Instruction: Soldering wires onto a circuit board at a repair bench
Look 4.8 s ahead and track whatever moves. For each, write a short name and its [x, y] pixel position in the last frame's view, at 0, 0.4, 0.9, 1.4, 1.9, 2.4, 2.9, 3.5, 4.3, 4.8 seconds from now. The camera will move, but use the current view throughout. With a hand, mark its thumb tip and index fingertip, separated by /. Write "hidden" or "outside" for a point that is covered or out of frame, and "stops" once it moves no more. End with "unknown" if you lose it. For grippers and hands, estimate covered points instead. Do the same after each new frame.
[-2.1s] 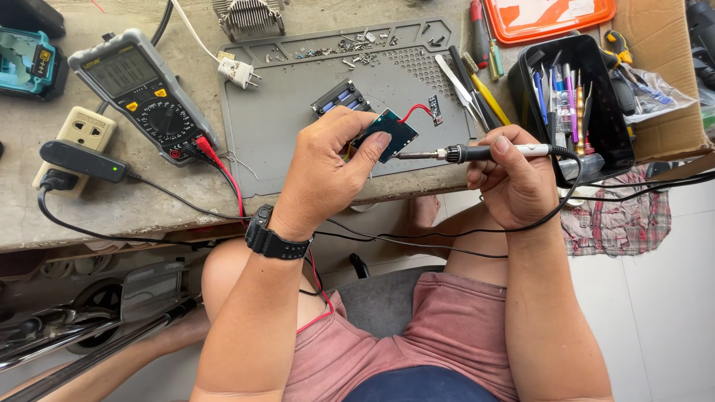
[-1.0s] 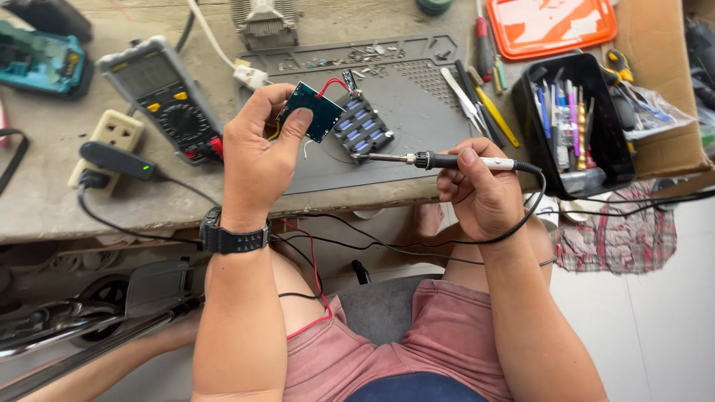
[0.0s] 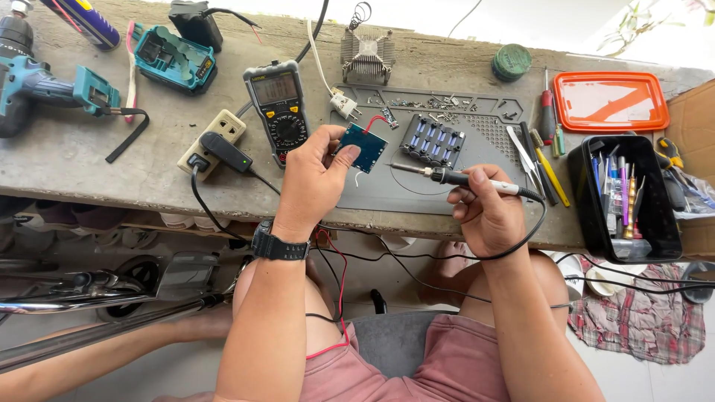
soldering iron: [458, 179] [453, 179] [455, 180] [467, 178] [461, 181] [459, 180] [456, 183] [457, 188] [461, 197] [448, 204]
left hand: [354, 145]/[353, 142] [362, 146]/[362, 144] [360, 146]/[360, 143] [351, 135]/[349, 135] [364, 144]/[362, 144] [365, 145]/[364, 144] [363, 143]/[360, 142] [356, 146]/[345, 156] stops
right hand: [479, 172]/[471, 175] [471, 174]/[464, 175] [471, 174]/[464, 176] [484, 170]/[479, 173] [481, 175]/[475, 178] [478, 173]/[472, 176] [470, 175]/[471, 177] [465, 187]/[467, 184] [454, 194]/[462, 187] [441, 204]/[447, 195]

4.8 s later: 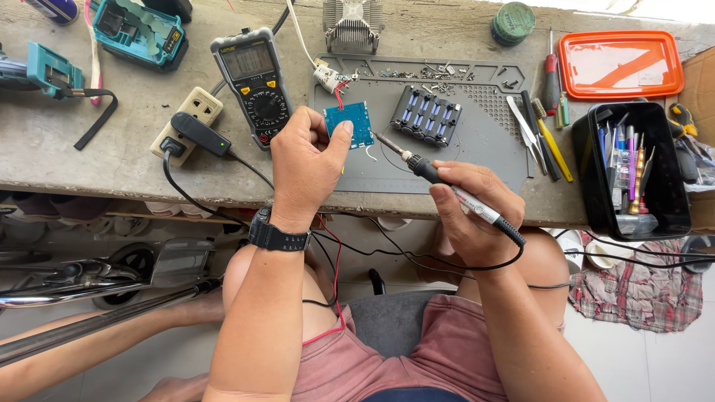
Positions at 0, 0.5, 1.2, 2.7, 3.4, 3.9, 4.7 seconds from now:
blue circuit board with wires: [349, 125] [344, 124] [344, 123] [370, 117] [333, 109] [345, 115] [353, 119]
soldering iron: [441, 183] [433, 188] [425, 194] [443, 187] [434, 192] [467, 171] [449, 182]
left hand: [341, 123]/[328, 135] [340, 120]/[329, 135] [340, 119]/[330, 134] [364, 124]/[358, 137] [328, 110]/[320, 121] [338, 114]/[331, 122] [349, 121]/[338, 131]
right hand: [434, 183]/[440, 174] [422, 194]/[429, 184] [419, 203]/[419, 196] [433, 187]/[439, 177] [419, 191]/[427, 184] [479, 169]/[477, 164] [446, 181]/[453, 176]

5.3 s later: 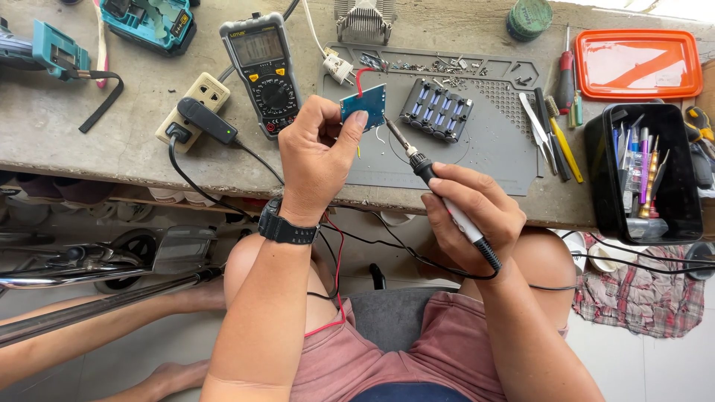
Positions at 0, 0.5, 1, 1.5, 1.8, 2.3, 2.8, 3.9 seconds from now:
blue circuit board with wires: [363, 108] [378, 116] [337, 96] [351, 107] [360, 111] stops
soldering iron: [438, 190] [454, 185] [475, 197] [475, 166] [470, 166] [468, 165] [465, 171] [474, 169]
left hand: [358, 112]/[346, 126] [372, 119]/[363, 123] [332, 99]/[324, 108] [342, 106]/[339, 105] [352, 109]/[348, 106] stops
right hand: [425, 193]/[434, 186] [449, 182]/[458, 175] [462, 196]/[477, 184] [494, 168]/[488, 162] [489, 168]/[484, 159] [483, 168]/[480, 159] [469, 172]/[473, 163] [487, 171]/[487, 163]

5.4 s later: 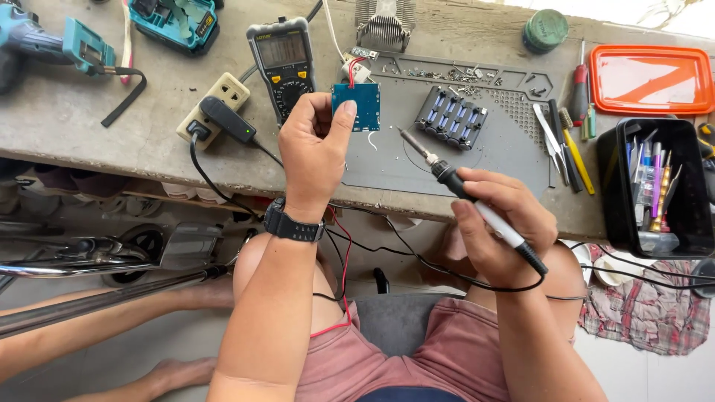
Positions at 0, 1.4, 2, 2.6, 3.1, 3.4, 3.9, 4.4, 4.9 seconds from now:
blue circuit board with wires: [355, 107] [384, 107] [368, 107] [384, 117] [375, 113] [366, 108] [372, 112] stops
soldering iron: [466, 194] [460, 196] [491, 173] [487, 172] [495, 173] [503, 176] [482, 179] [481, 178] [491, 180]
left hand: [348, 101]/[346, 108] [379, 116]/[374, 117] [362, 106]/[357, 110] [376, 114]/[371, 114] [366, 109]/[362, 108] [360, 105]/[354, 110] [365, 109]/[360, 113] stops
right hand: [455, 197]/[468, 187] [456, 192]/[463, 187] [511, 178]/[504, 170] [507, 174]/[501, 166] [512, 174]/[509, 167] [517, 177]/[517, 170] [493, 184]/[498, 177] [489, 182]/[494, 175] [501, 182]/[505, 174]

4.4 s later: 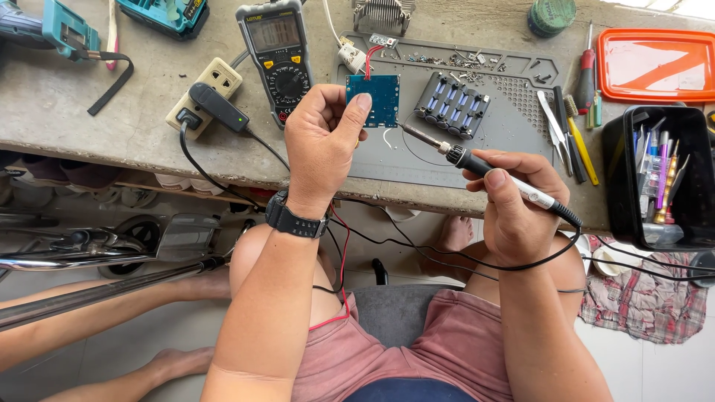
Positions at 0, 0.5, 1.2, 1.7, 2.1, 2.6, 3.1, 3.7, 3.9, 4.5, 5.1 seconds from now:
blue circuit board with wires: [372, 100] [370, 100] [373, 102] [358, 89] [356, 89] [352, 81] [385, 123] [375, 122] [375, 122] [370, 120] [368, 104]
soldering iron: [483, 169] [493, 170] [485, 168] [461, 173] [478, 168] [488, 167] [512, 165] [477, 175] [475, 174] [471, 176] [488, 169]
left hand: [364, 98]/[360, 101] [362, 98]/[358, 101] [366, 97]/[361, 102] [350, 90]/[344, 97] [348, 88]/[341, 87] [353, 97]/[343, 88] [377, 116]/[375, 125] [363, 115]/[366, 123] [363, 116]/[366, 124] [357, 111]/[362, 119] [361, 106]/[358, 99]
right hand: [491, 172]/[496, 165] [504, 173]/[507, 164] [497, 171]/[501, 163] [461, 173]/[470, 165] [470, 163]/[478, 158] [494, 164]/[495, 154] [519, 168]/[520, 154] [474, 179]/[482, 168] [472, 177]/[480, 168] [467, 175]/[474, 168] [491, 170]/[494, 161]

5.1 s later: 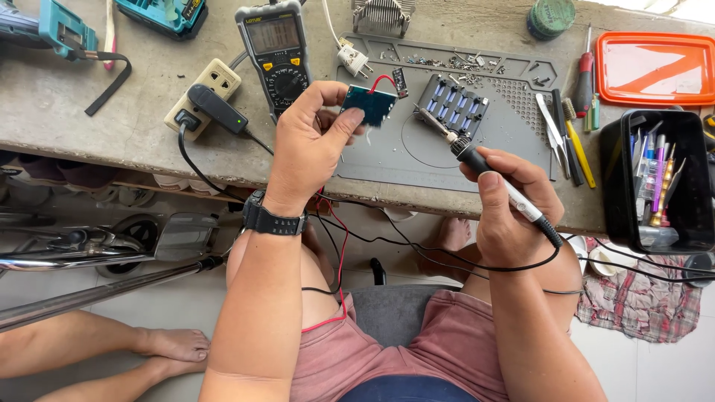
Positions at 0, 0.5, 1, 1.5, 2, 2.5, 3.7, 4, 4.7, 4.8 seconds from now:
blue circuit board with wires: [368, 106] [355, 103] [359, 111] [360, 112] [358, 112] [359, 116] [361, 130] [362, 130] [335, 120] [333, 121]
soldering iron: [486, 172] [466, 195] [477, 180] [474, 186] [470, 186] [468, 188] [489, 181] [476, 185] [465, 179] [460, 180]
left hand: [360, 108]/[357, 101] [346, 109]/[340, 109] [343, 118]/[350, 132] [346, 116]/[354, 132] [347, 113]/[353, 131] [345, 119]/[350, 139] [356, 112]/[353, 97] [359, 114]/[357, 100] [331, 101]/[330, 88] [325, 102]/[325, 88]
right hand: [489, 173]/[493, 164] [447, 182]/[452, 170] [473, 180]/[478, 172] [472, 186]/[477, 178] [468, 186]/[472, 179] [466, 187]/[470, 180] [494, 186]/[503, 175] [475, 192]/[486, 180] [462, 183]/[472, 173] [457, 180]/[467, 172]

